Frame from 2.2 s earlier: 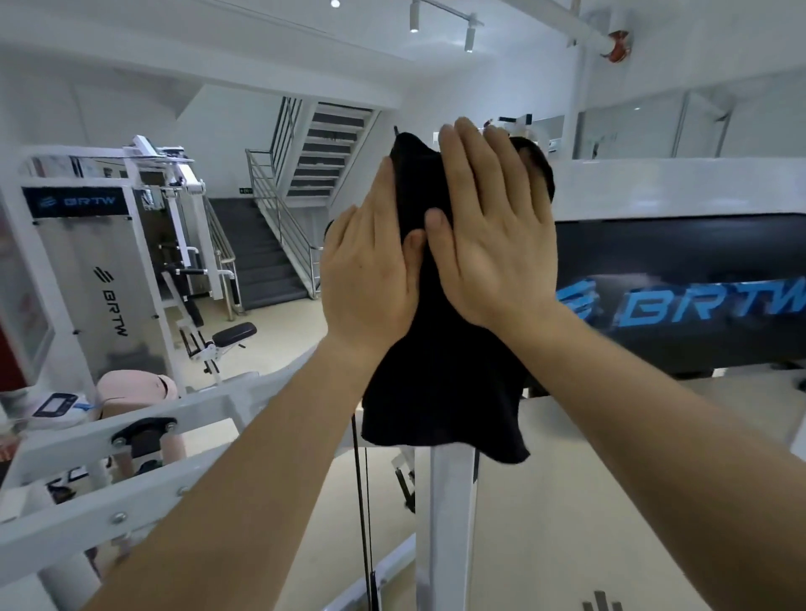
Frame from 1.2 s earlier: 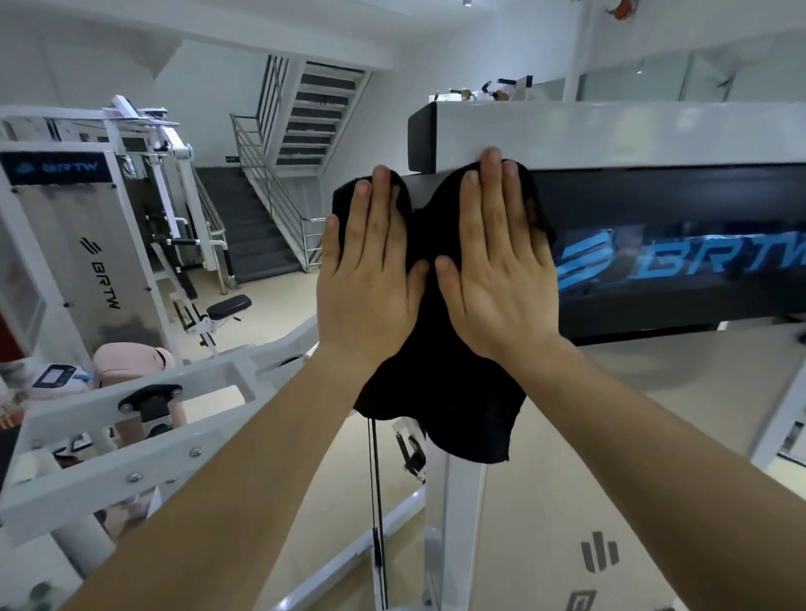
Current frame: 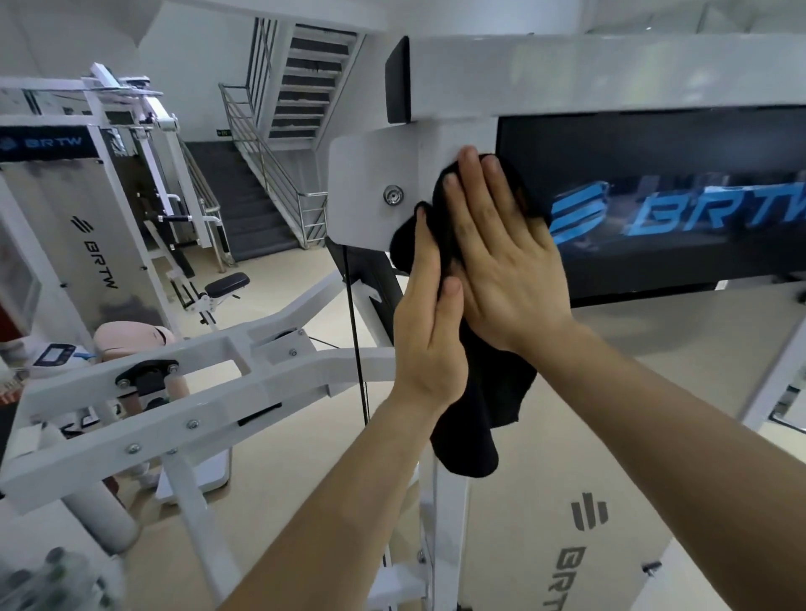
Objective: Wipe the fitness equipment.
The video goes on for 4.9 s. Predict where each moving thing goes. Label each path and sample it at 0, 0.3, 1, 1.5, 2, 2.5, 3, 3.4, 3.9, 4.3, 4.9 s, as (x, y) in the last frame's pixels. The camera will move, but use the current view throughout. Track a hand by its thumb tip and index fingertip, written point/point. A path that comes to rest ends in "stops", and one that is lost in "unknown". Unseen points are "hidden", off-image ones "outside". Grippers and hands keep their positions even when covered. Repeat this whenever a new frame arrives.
black cleaning cloth: (476, 346) (459, 413) (445, 429) (441, 433) (453, 499) (455, 498) (451, 547) (448, 581) (445, 598) outside outside
left hand: (448, 279)/(424, 228) (431, 366)/(427, 318) (427, 363)/(427, 320) (427, 368)/(424, 325) (429, 439)/(426, 398) (427, 451)/(437, 414) (433, 489)/(432, 448) (436, 541)/(428, 500) (432, 584)/(431, 558) outside (420, 599)/(411, 585)
right hand: (452, 246)/(464, 170) (448, 359)/(456, 300) (436, 372)/(457, 323) (439, 396)/(455, 348) (447, 452)/(464, 413) (448, 482)/(462, 453) (443, 523)/(448, 496) (448, 540)/(458, 515) (447, 575)/(452, 555) (451, 603)/(448, 578) (445, 607)/(447, 583)

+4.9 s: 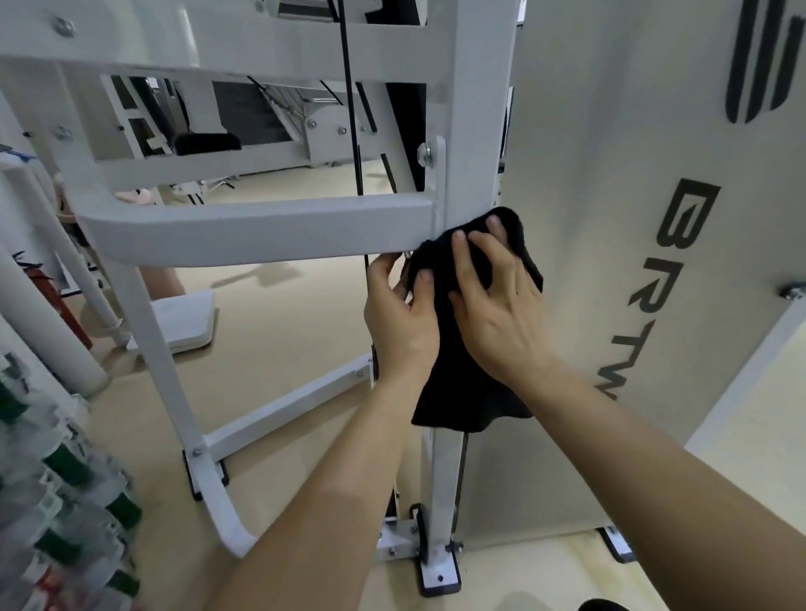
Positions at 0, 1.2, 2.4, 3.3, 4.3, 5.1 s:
black cleaning cloth: (458, 334) (457, 388) (448, 410) (456, 450) (448, 463) (439, 509)
left hand: (420, 272)/(406, 250) (438, 359)/(436, 329) (431, 380)/(427, 352) (444, 435)/(425, 406) (460, 446)/(422, 427) (454, 497)/(418, 478)
right hand: (462, 278)/(468, 231) (445, 367)/(453, 331) (444, 400)/(451, 373) (464, 471)/(463, 429) (480, 524)/(475, 528) (466, 564)/(464, 579)

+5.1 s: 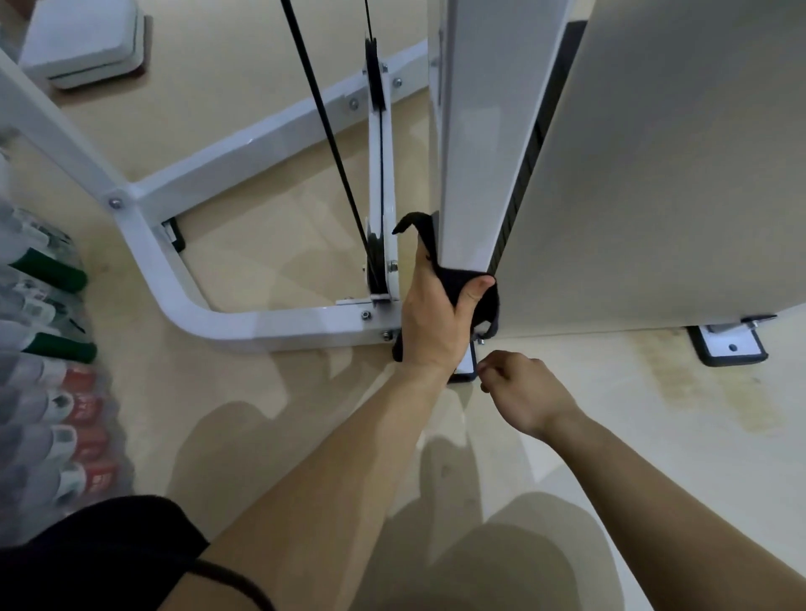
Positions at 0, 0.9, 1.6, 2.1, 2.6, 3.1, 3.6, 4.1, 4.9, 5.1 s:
black cleaning cloth: (453, 287) (448, 329) (438, 348) (403, 493) hidden hidden hidden hidden hidden hidden
left hand: (483, 270)/(422, 238) (471, 313)/(426, 284) (451, 338)/(420, 303) (441, 475)/(439, 488) unknown
right hand: (489, 363)/(482, 381) (474, 378)/(467, 397) (472, 382)/(466, 403) (442, 469)/(414, 474) unknown

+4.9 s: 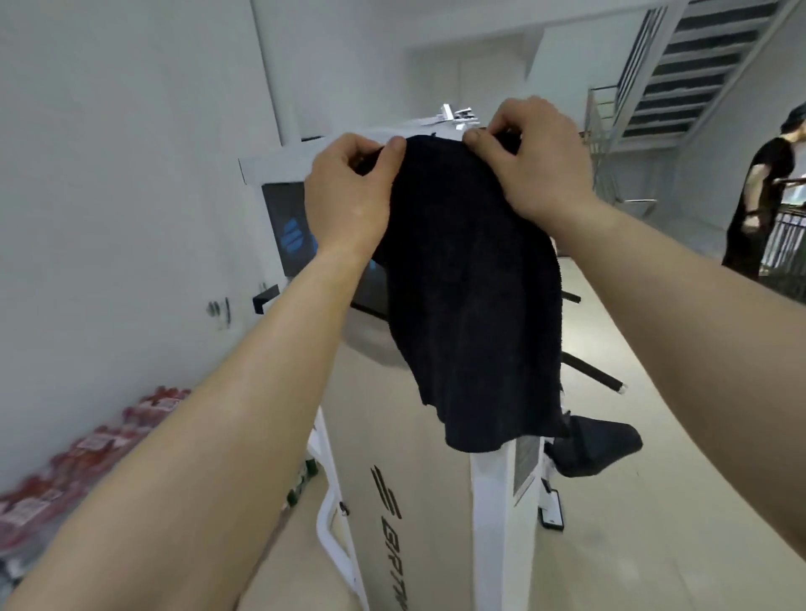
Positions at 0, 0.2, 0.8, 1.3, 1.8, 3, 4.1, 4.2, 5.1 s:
black cleaning cloth: (472, 290) (480, 293) (488, 280) (489, 278) (507, 305) (531, 377) (506, 560) (505, 583) (499, 529)
left hand: (398, 135)/(392, 162) (397, 133)/(378, 142) (429, 169)/(394, 135) (437, 150)/(398, 120) (452, 213)/(410, 178) (515, 348)/(463, 308) (487, 531)/(467, 493) (488, 553)/(468, 519) (484, 504)/(465, 464)
right hand: (470, 130)/(490, 141) (477, 126)/(492, 135) (482, 168)/(458, 128) (475, 165)/(449, 128) (502, 216)/(486, 160) (528, 330)/(534, 270) (509, 534)/(517, 495) (506, 554)/(514, 518) (508, 508)/(522, 471)

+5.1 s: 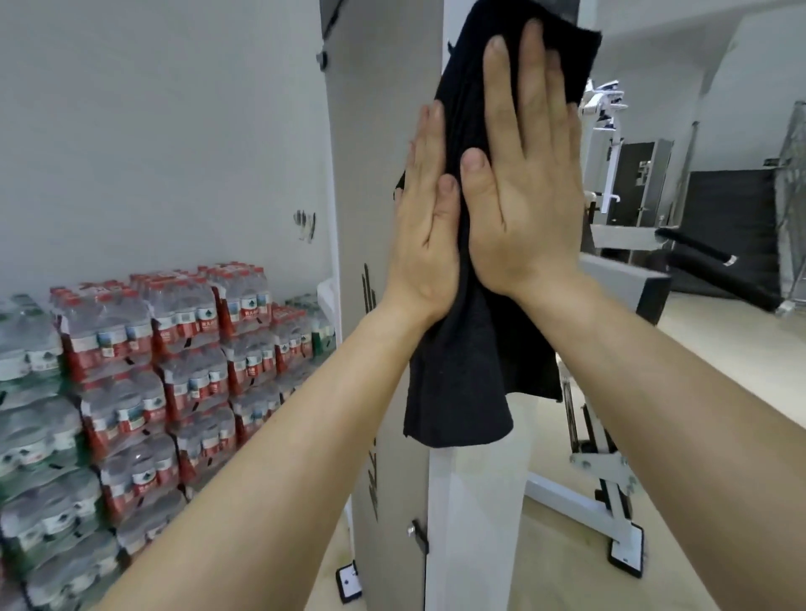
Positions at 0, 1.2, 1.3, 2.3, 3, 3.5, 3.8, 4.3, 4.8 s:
black cleaning cloth: (472, 246) (461, 508) (458, 528) (449, 590) outside outside outside outside outside
left hand: (451, 173)/(438, 124) (440, 449)/(425, 395) (438, 471)/(421, 414) (434, 555)/(418, 492) outside/(416, 571) (435, 606)/(414, 546) outside/(414, 577) outside outside
right hand: (479, 137)/(512, 47) (470, 460)/(494, 404) (469, 483)/(494, 430) (458, 562)/(480, 521) outside/(467, 586) (451, 604)/(470, 565) outside/(468, 609) outside outside

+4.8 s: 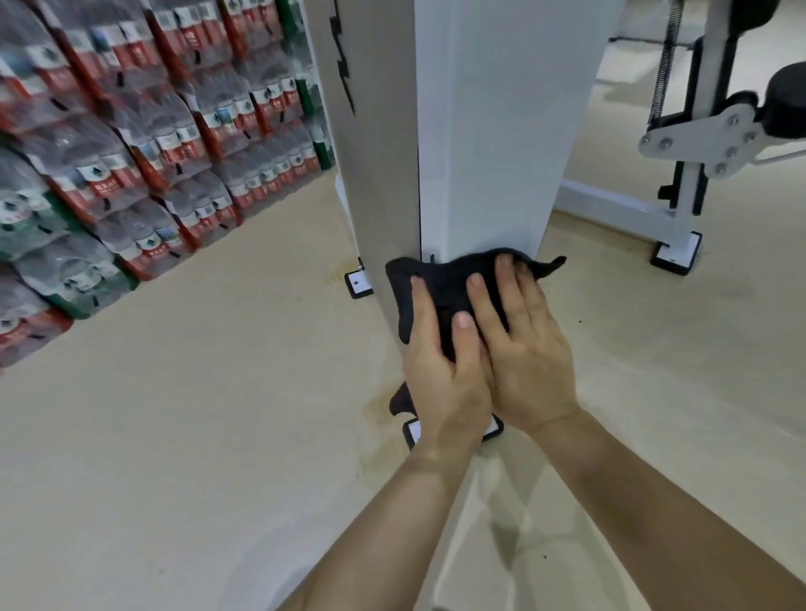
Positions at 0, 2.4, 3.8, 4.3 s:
black cleaning cloth: (456, 309) (456, 445) outside hidden
left hand: (458, 308)/(421, 272) (452, 417)/(408, 394) outside unknown
right hand: (470, 322)/(481, 266) (479, 488)/(481, 491) outside unknown

